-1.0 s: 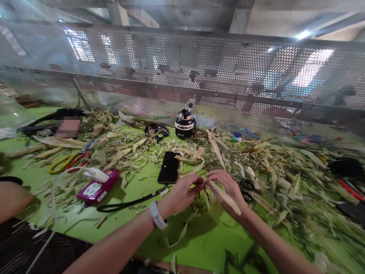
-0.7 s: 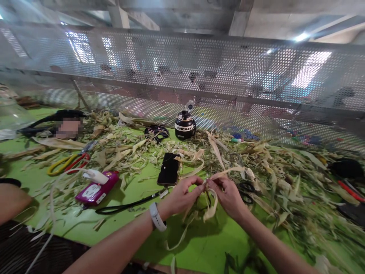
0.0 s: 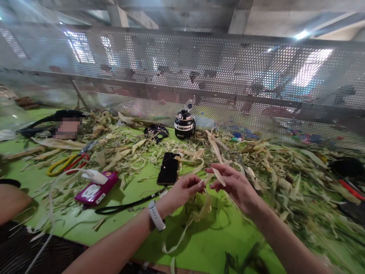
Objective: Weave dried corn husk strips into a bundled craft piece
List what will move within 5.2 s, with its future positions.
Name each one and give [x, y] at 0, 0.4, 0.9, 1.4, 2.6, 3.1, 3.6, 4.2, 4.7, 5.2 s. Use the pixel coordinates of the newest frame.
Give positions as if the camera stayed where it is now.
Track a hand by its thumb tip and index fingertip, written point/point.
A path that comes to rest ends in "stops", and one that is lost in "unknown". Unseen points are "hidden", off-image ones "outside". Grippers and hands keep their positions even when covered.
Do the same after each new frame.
woven corn husk strip bundle: [204, 190] [205, 192] [205, 194] [204, 196] [204, 200] [210, 207] [219, 219] [206, 200] [198, 183] [199, 185]
left hand: [207, 185]/[204, 188] [209, 191]/[205, 189] [209, 190]/[200, 188] [209, 196]/[201, 188] [211, 199]/[205, 182] [213, 210]/[211, 213] [220, 225]/[220, 227] [212, 195]/[209, 201] [204, 180]/[206, 175] [206, 181]/[209, 183]
right hand: [220, 177]/[211, 170] [211, 179]/[209, 179] [208, 188]/[212, 194] [207, 192]/[210, 198] [204, 188]/[203, 192] [204, 187]/[205, 189] [210, 174]/[208, 178] [208, 181]/[213, 189] [201, 193]/[203, 198] [199, 199]/[204, 208]

